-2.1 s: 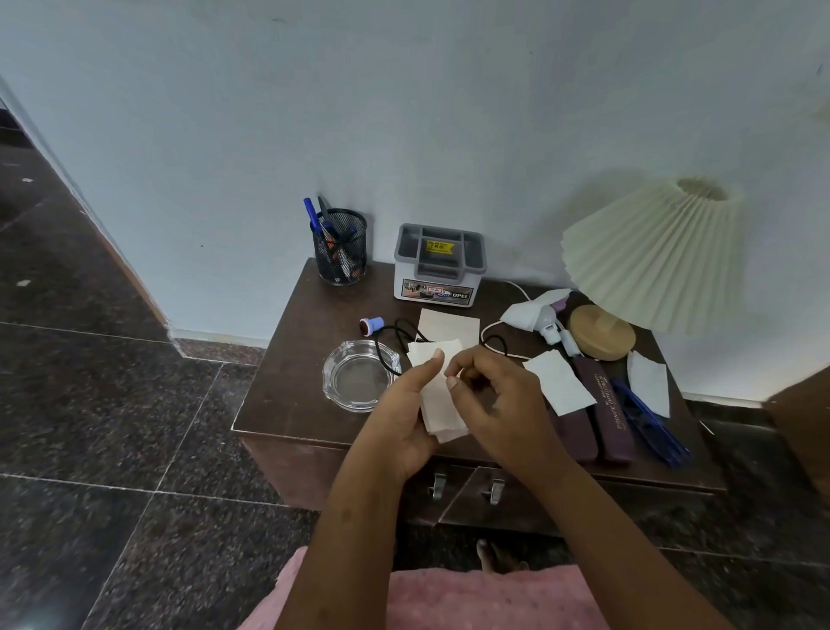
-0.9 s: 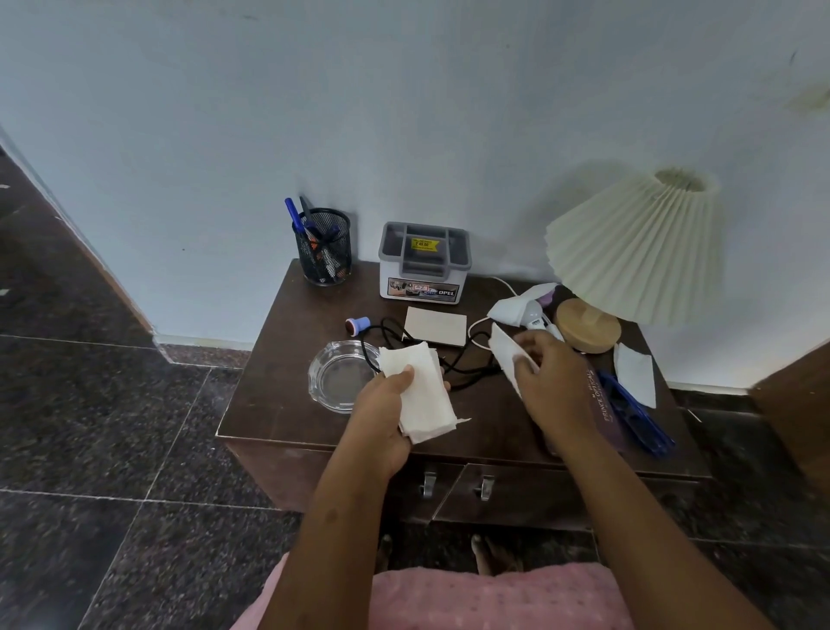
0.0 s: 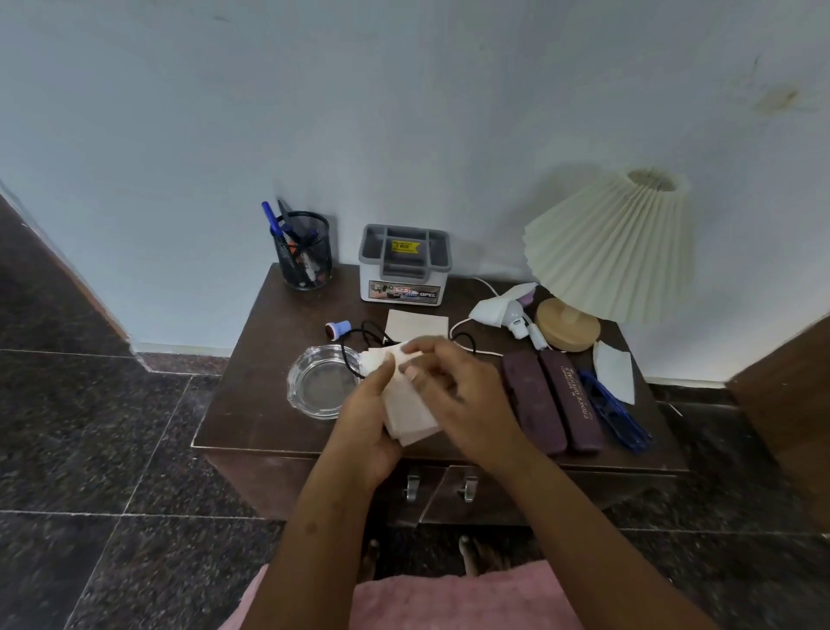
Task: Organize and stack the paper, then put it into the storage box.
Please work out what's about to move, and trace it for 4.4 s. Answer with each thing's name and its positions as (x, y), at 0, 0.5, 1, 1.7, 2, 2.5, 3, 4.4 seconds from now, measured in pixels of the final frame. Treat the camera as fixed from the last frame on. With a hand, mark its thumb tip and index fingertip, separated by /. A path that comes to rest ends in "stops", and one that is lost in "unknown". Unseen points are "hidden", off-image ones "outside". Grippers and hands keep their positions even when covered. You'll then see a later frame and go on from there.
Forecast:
stack of white paper tissues: (403, 396) (472, 425) (464, 421) (428, 404) (433, 403) (436, 408) (421, 395) (399, 387)
white paper tissue: (613, 372) (614, 365) (605, 340) (420, 382) (427, 378) (438, 372) hidden hidden
left hand: (395, 353)/(429, 362) (467, 395)/(485, 397) (450, 382)/(477, 393) (386, 350)/(445, 360) (419, 365)/(438, 367) (418, 358)/(431, 361) (417, 365)/(418, 356) (390, 366)/(384, 349)
right hand: (410, 369)/(398, 351) (594, 376)/(604, 371) (608, 355)/(605, 352) (461, 397)/(449, 413) (468, 382)/(446, 383) (463, 360)/(462, 349) (444, 384)/(430, 379) (476, 304)/(480, 295)

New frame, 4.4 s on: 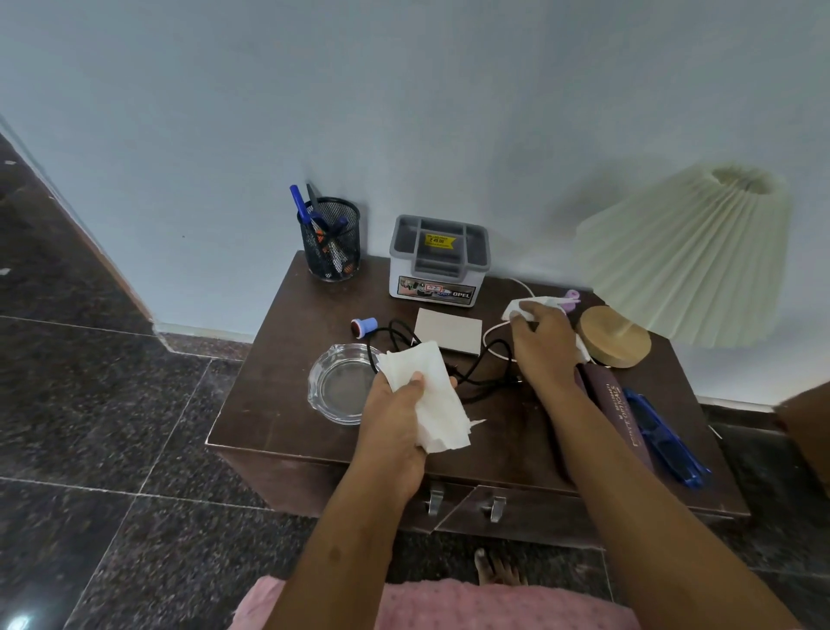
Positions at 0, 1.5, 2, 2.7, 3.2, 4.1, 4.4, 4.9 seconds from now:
stack of white paper tissues: (431, 396) (405, 374) (403, 370) (402, 367) (432, 363) (461, 216) (450, 204) (439, 223)
white paper tissue: (525, 308) (402, 365) hidden hidden hidden hidden hidden hidden
left hand: (422, 374)/(416, 353) (374, 343)/(393, 343) (392, 351)/(397, 339) (393, 350)/(412, 343) (407, 337)/(424, 326) (438, 238)/(455, 227) (428, 237)/(439, 220) (429, 243)/(429, 187)
right hand: (518, 309)/(521, 299) (413, 400)/(427, 357) (402, 408)/(413, 362) (407, 403)/(402, 346) (434, 383)/(456, 309) (471, 255)/(449, 211) (463, 242)/(447, 232) (452, 252)/(436, 250)

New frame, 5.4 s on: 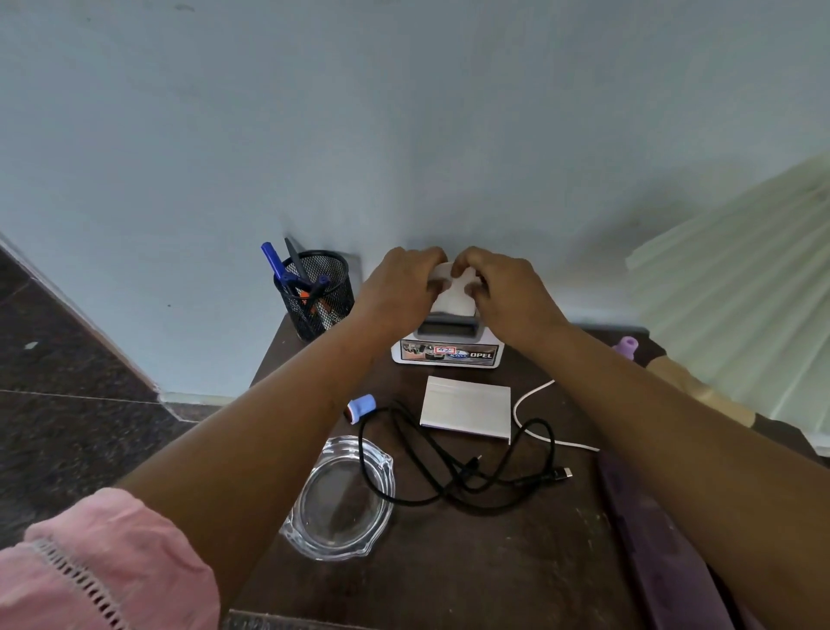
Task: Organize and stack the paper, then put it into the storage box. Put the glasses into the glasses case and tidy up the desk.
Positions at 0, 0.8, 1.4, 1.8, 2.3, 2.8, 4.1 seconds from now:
maroon glasses case: (668, 559) (668, 559) (668, 559) (668, 559) (708, 546) (679, 529) (640, 586)
left hand: (445, 278)/(442, 272) (392, 324)/(418, 293) (408, 596)/(406, 574) (442, 524)/(444, 502) (521, 573)/(531, 545) outside/(605, 600) (580, 570)/(531, 496)
right hand: (476, 286)/(455, 273) (489, 321)/(469, 292) (479, 598)/(468, 513) (461, 546)/(437, 472) (612, 533)/(620, 473) (630, 615)/(674, 513) (713, 541)/(669, 526)

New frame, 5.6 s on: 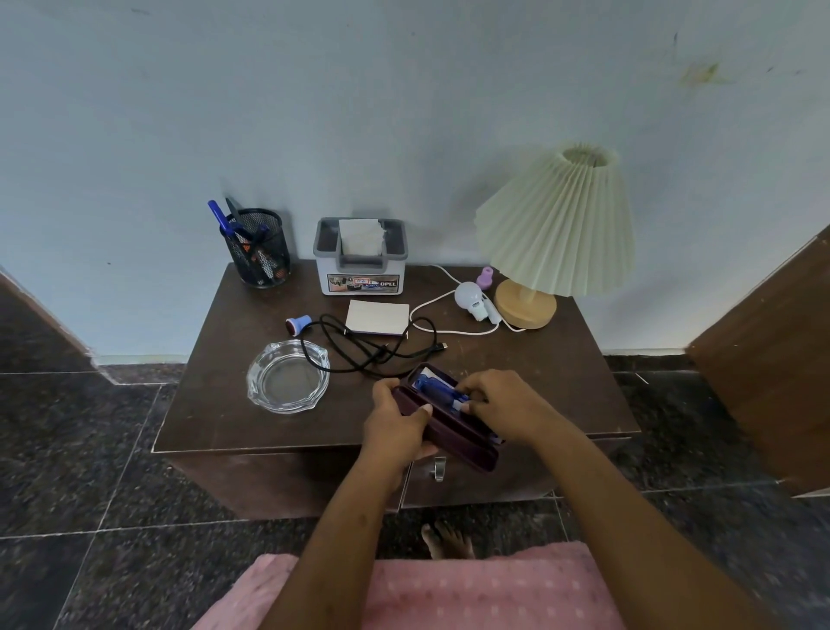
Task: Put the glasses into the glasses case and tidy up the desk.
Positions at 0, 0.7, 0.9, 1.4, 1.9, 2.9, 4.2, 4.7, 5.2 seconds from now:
maroon glasses case: (447, 418) (450, 402) (442, 390) (437, 397) (451, 373) (578, 362) hidden (582, 374) (582, 374)
small purple stamp: (485, 277) (485, 277) (485, 277) (485, 277) (485, 277) (485, 277) (474, 283) (514, 367) (530, 376)
left hand: (425, 403)/(405, 379) (430, 390)/(408, 364) (428, 387)/(415, 361) (426, 388)/(408, 364) (427, 383)/(412, 348) (527, 425)/(521, 378) (412, 353)/(403, 328) (438, 375)/(431, 348) (396, 350)/(389, 325)
right hand: (462, 400)/(450, 385) (454, 374)/(454, 362) (439, 429)/(453, 363) (456, 436)/(442, 378) (459, 412)/(456, 358) (551, 379)/(599, 359) (482, 282)/(476, 279) (513, 361)/(505, 360) (447, 343)/(430, 333)

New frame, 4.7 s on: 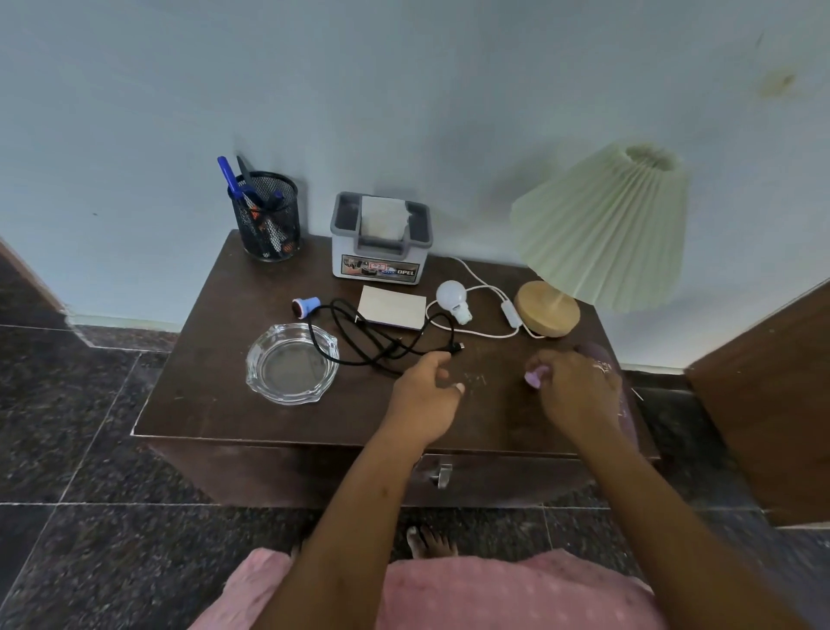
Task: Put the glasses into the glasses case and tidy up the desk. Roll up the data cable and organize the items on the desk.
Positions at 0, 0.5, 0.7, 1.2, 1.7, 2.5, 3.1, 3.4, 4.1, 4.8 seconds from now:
small purple stamp: (536, 377) (552, 390) stops
small blue stamp: (306, 307) (306, 307) (306, 307) (306, 296) (336, 308) (512, 385) (528, 389) (531, 394) stops
black data cable: (385, 343) (385, 343) (385, 343) (385, 343) (385, 343) (385, 343) (385, 343) (385, 343) (391, 337) (443, 377)
left hand: (459, 379)/(451, 348) (415, 347)/(409, 318) (309, 315)/(305, 292) (306, 328)/(309, 309) (345, 318)/(335, 304) (437, 381)/(435, 347) (435, 392)/(439, 368) (436, 393)/(439, 369) (413, 383)/(409, 332) (442, 410)/(443, 413)
right hand: (535, 370)/(525, 368) (469, 345)/(452, 332) (341, 303)/(323, 290) (319, 303)/(309, 293) (362, 311)/(349, 310) (506, 385)/(508, 375) (520, 391)/(516, 384) (527, 396)/(518, 387) (448, 342)/(442, 335) (451, 390)/(456, 348)

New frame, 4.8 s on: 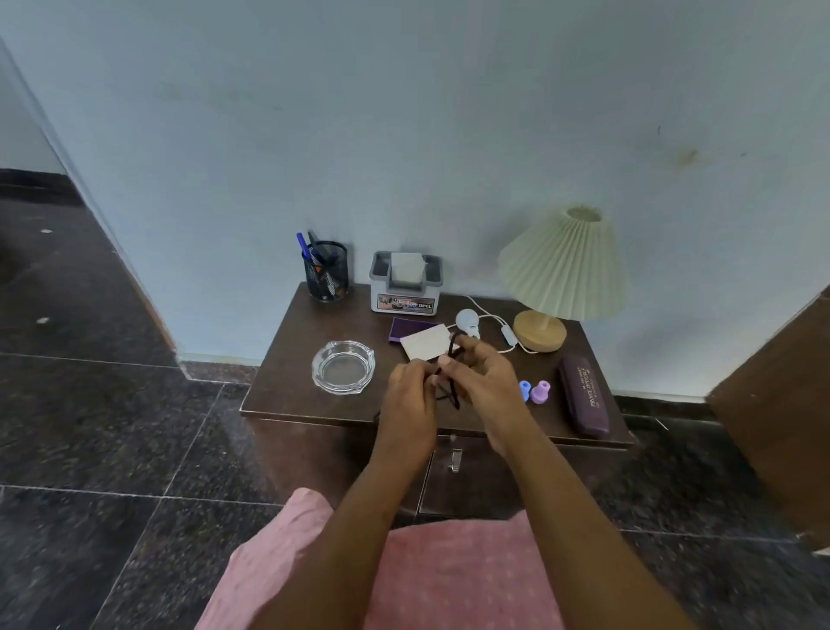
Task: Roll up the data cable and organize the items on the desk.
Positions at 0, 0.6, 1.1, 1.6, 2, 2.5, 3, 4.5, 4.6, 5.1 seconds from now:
black data cable: (449, 374) (425, 395) (402, 375) (373, 348) (412, 347) (382, 357) (409, 349) (388, 337) (376, 330) (388, 342)
left hand: (434, 373)/(437, 378) (426, 382)/(426, 393) (416, 367)/(419, 346) (340, 357)/(266, 333) (429, 375)/(427, 404) (370, 326)/(374, 309) (414, 369)/(429, 373) (398, 324)/(420, 310) (383, 320)/(401, 304) (414, 359)/(421, 348)
right hand: (440, 360)/(445, 338) (425, 372)/(415, 369) (414, 422)/(397, 405) (416, 362)/(418, 385) (486, 322)/(475, 340) (388, 396)/(396, 410) (430, 355)/(431, 359) (414, 353)/(406, 376) (402, 359)/(400, 385) (407, 357)/(419, 374)

